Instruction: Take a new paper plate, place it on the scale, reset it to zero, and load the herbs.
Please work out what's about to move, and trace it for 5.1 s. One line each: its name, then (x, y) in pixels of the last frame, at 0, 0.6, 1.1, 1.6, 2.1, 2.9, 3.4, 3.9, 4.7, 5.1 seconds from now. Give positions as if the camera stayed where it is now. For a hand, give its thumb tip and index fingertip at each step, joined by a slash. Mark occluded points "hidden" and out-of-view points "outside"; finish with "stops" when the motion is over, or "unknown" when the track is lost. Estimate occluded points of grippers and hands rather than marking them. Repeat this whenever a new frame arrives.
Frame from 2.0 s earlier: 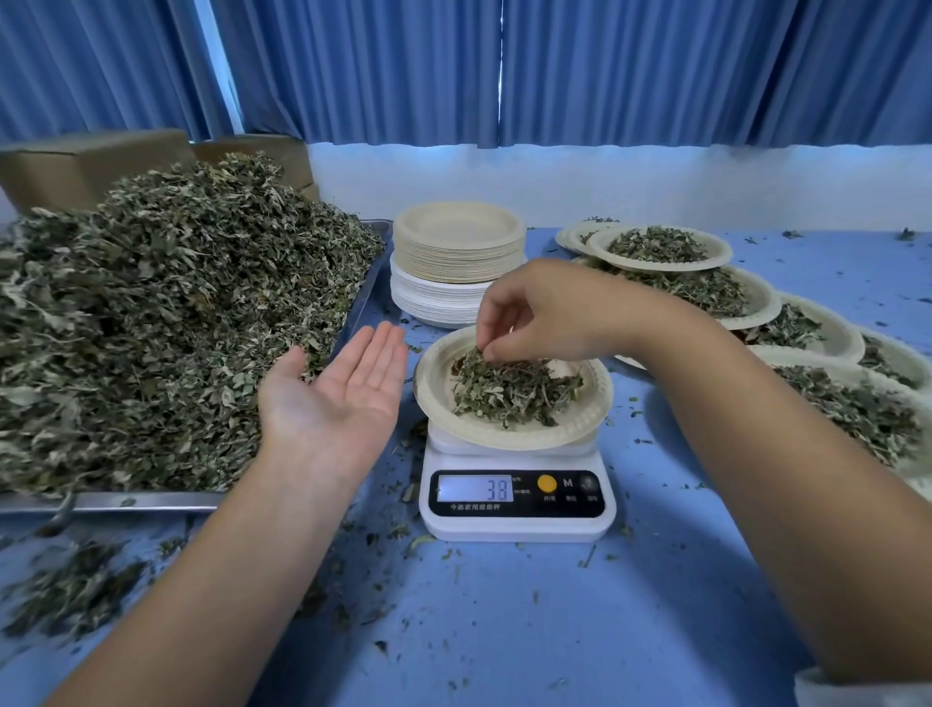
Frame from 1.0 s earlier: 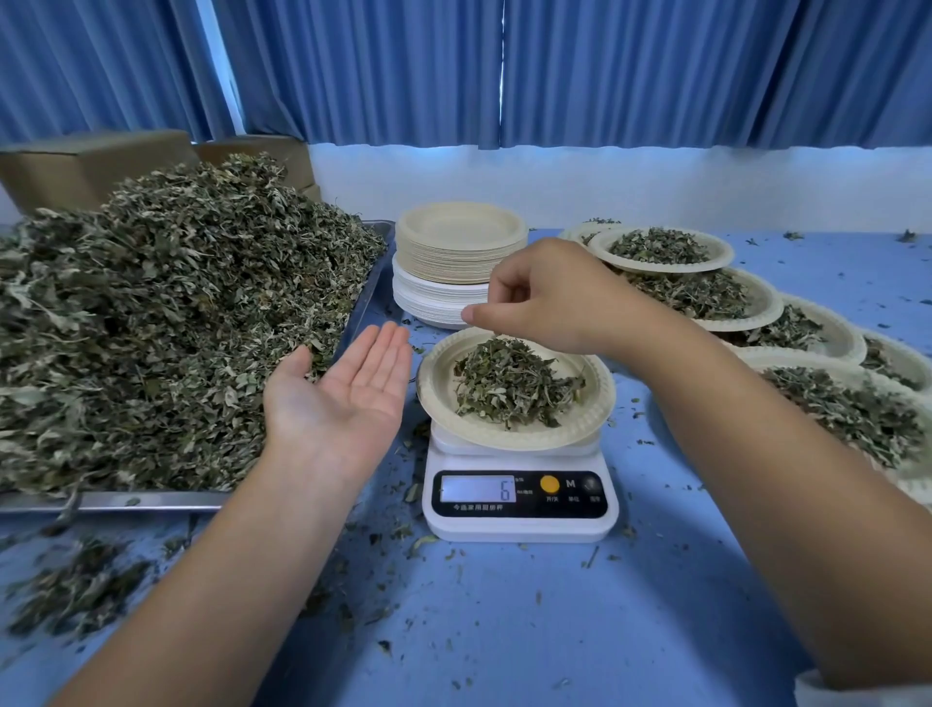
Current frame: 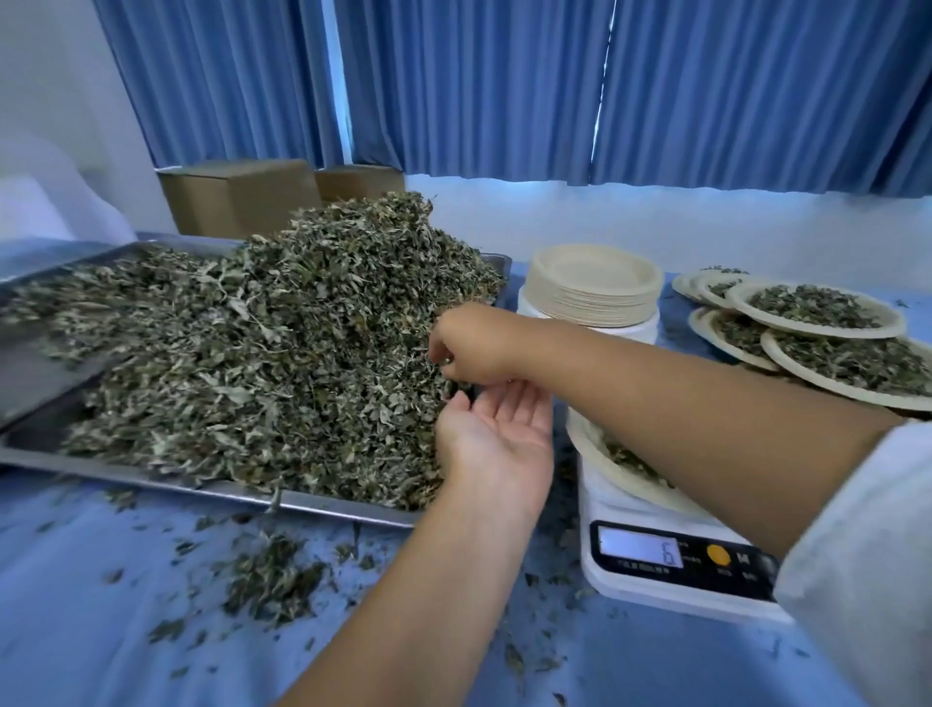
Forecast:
pinch of dried herbs: hidden (436, 333) (509, 306) (669, 367) (678, 414) hidden hidden hidden hidden hidden
small tuft of dried herbs: hidden hidden hidden hidden hidden (704, 374) (703, 365) (618, 313) hidden hidden
left hand: (471, 385)/(521, 370) (461, 378)/(511, 356) (458, 370)/(513, 353) (486, 374)/(547, 366) (480, 375)/(539, 365) (477, 373)/(538, 363) (476, 372)/(538, 364) (496, 384)/(549, 375) (514, 369)/(536, 365) (551, 396)/(538, 380)
right hand: (440, 366)/(434, 361) (423, 347)/(428, 335) (483, 307)/(479, 287) (660, 370)/(657, 353) (649, 416)/(655, 401) (680, 363)/(693, 361) (681, 348)/(693, 349) (602, 293)/(614, 301) (615, 328)/(602, 321) (741, 378)/(739, 377)

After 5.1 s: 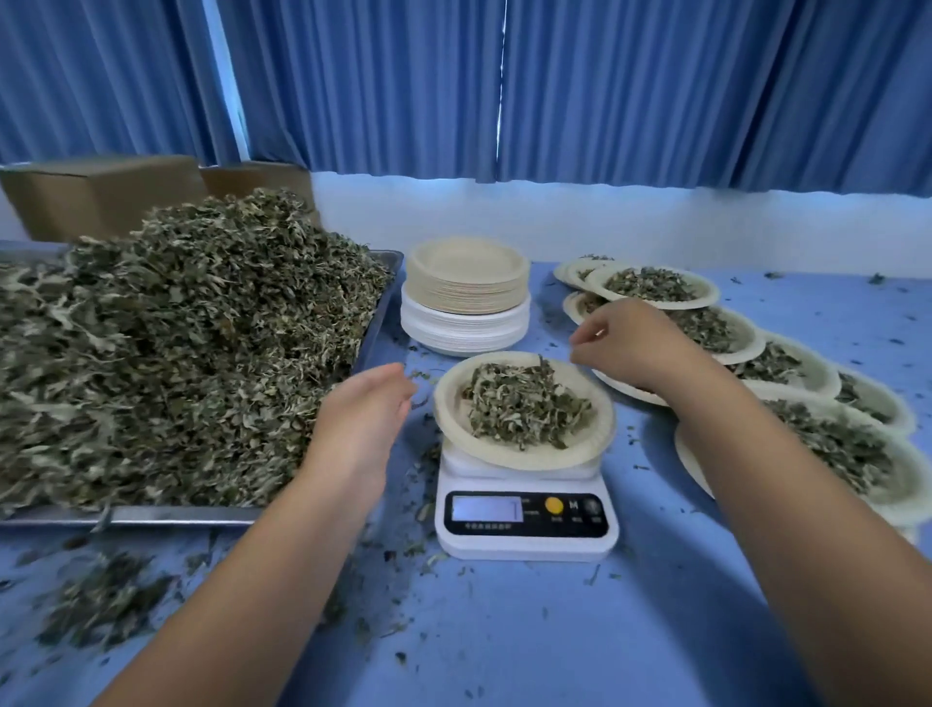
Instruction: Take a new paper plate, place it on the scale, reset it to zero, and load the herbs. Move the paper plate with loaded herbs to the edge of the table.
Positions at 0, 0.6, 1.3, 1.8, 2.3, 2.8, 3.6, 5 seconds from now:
paper plate with dried herbs: (524, 411) (589, 370) (766, 374) (753, 373) (761, 368) stops
beige paper plate: (467, 261) (467, 261) (467, 261) (467, 261) (467, 261) (467, 261) (458, 257) (513, 391)
left hand: (414, 381)/(406, 368) (499, 371)/(500, 362) (676, 380)/(716, 364) (675, 362)/(673, 348) (619, 320)/(634, 328) (446, 348)/(459, 342) (453, 348)/(456, 342) (429, 394)/(437, 395)
right hand: (581, 350)/(583, 350) (651, 335)/(637, 323) (856, 351)/(867, 344) (799, 309)/(826, 316) (620, 290)/(620, 299) (479, 352)/(463, 361) (470, 268)/(469, 280) (587, 379)/(574, 353)

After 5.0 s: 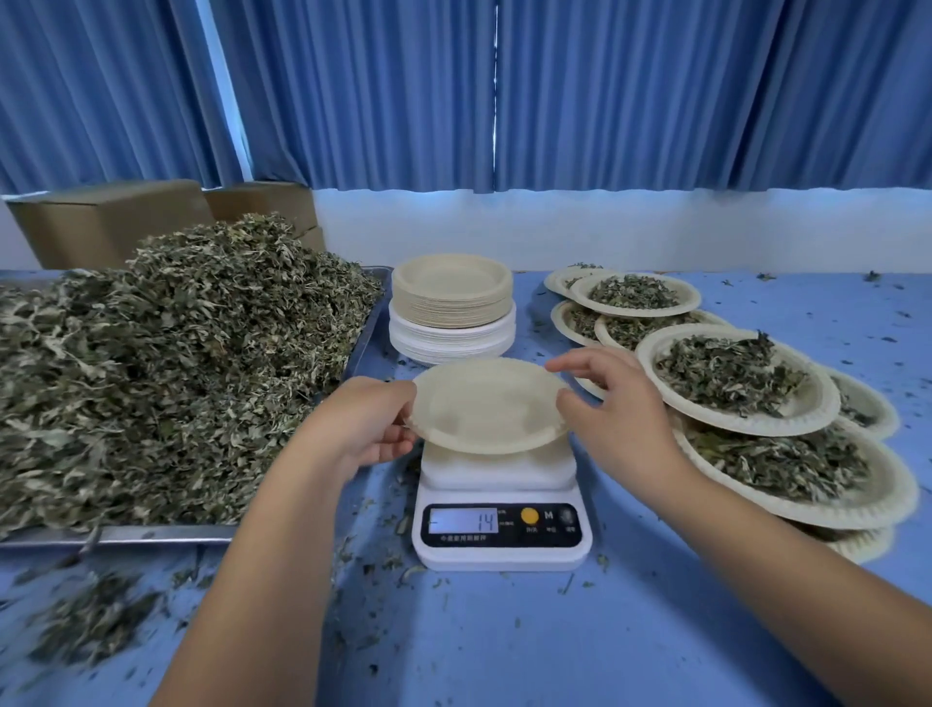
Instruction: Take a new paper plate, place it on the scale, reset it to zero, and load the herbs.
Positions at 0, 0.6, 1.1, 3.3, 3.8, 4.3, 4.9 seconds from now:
beige paper plate: (489, 404) (486, 425) (487, 424) (502, 427) stops
clump of dried herbs: hidden hidden hidden hidden (253, 384) (262, 334) (443, 312)
left hand: (408, 409)/(416, 410) (399, 417)/(407, 422) (391, 398)/(403, 412) unknown

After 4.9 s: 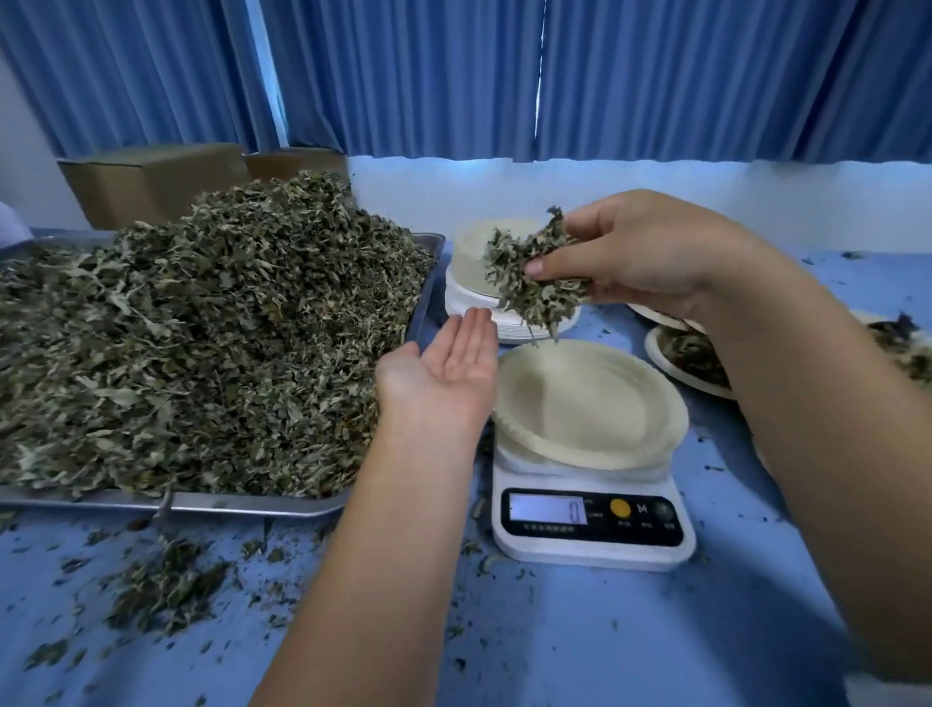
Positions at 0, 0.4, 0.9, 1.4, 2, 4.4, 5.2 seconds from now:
clump of dried herbs: (534, 277) (587, 340) (573, 396) (571, 403) (563, 402) (563, 402) hidden
pinch of dried herbs: hidden hidden hidden hidden hidden (367, 277) (573, 385)
left hand: (421, 332)/(478, 315) (421, 334)/(481, 317) (407, 343)/(464, 323) (404, 343)/(459, 326) (409, 343)/(462, 325) (369, 345)/(399, 309) (405, 331)/(446, 312)
right hand: (521, 277)/(527, 270) (567, 333)/(622, 320) (559, 340)/(559, 344) (541, 372)/(538, 367) (527, 342)/(521, 337) (343, 273)/(337, 258) (549, 345)/(556, 353)

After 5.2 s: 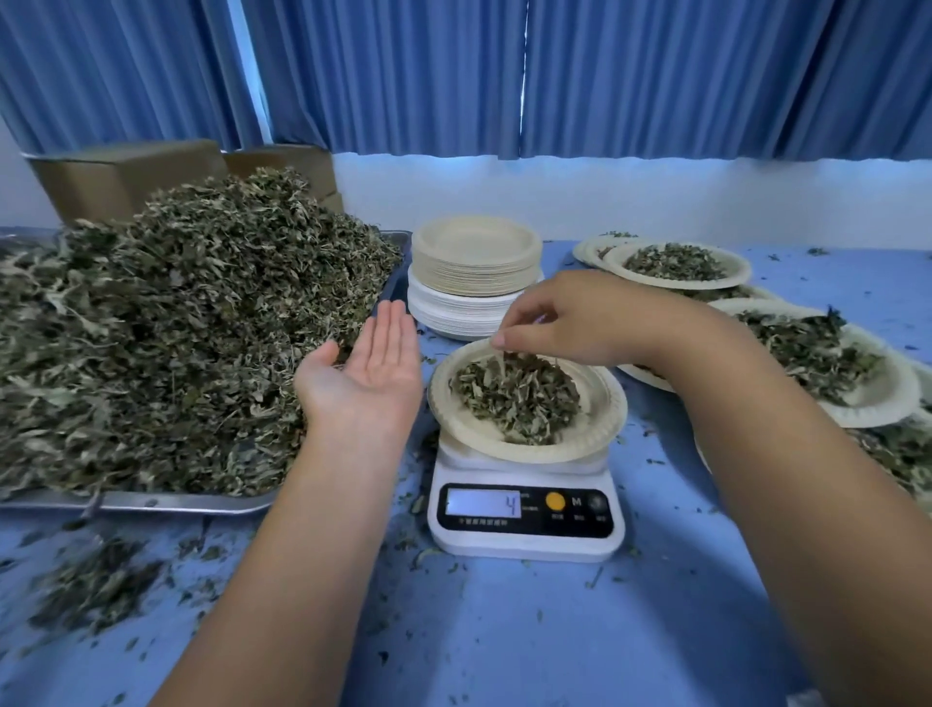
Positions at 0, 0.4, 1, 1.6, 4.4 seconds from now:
left hand: (347, 329)/(392, 309) (350, 330)/(394, 315) (354, 331)/(396, 315) (352, 331)/(397, 314) (332, 345)/(383, 307)
right hand: (487, 341)/(498, 349) (499, 365)/(501, 364) (491, 357)/(504, 367) (485, 419)/(486, 417) (382, 283)/(380, 267)

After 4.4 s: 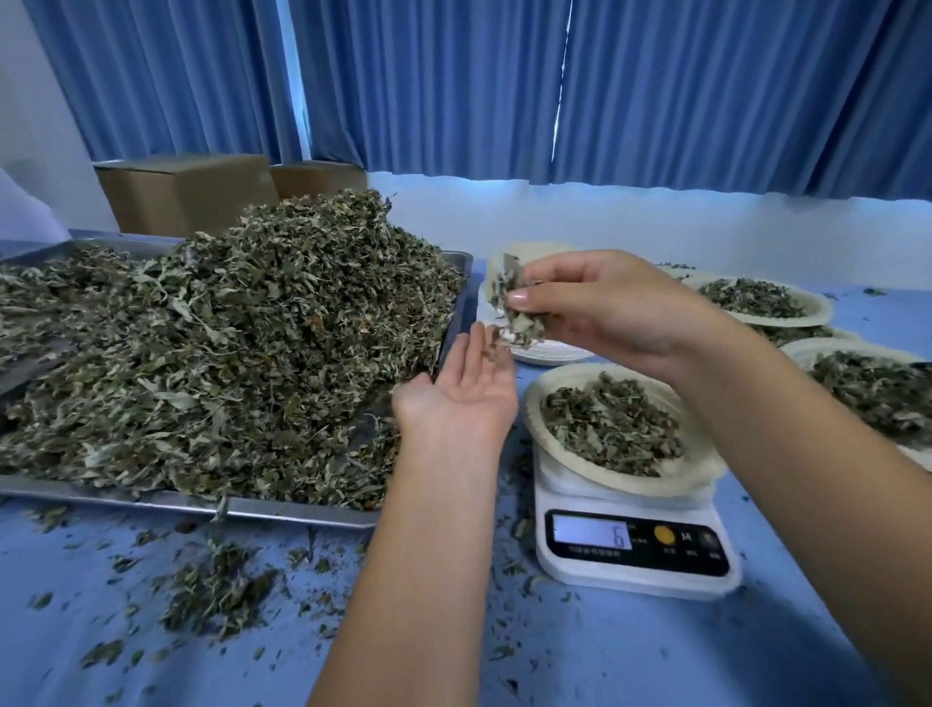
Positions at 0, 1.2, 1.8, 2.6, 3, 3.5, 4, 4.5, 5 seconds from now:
small tuft of dried herbs: hidden hidden hidden (609, 391) (619, 355) (624, 333) (612, 348) (628, 368) (517, 311)
left hand: (431, 364)/(480, 329) (449, 364)/(507, 340) (461, 358)/(508, 338) (478, 359)/(520, 344) (478, 361)/(518, 345) (478, 361)/(518, 345) (478, 362)/(520, 345) (478, 361)/(518, 345) (468, 364)/(511, 341)
right hand: (511, 309)/(504, 293) (593, 365)/(586, 383) (601, 353)/(594, 368) (600, 394)/(590, 390) (612, 352)/(610, 346) (625, 324)/(617, 320) (605, 341)/(604, 337) (616, 359)/(617, 358) (503, 296)/(507, 288)

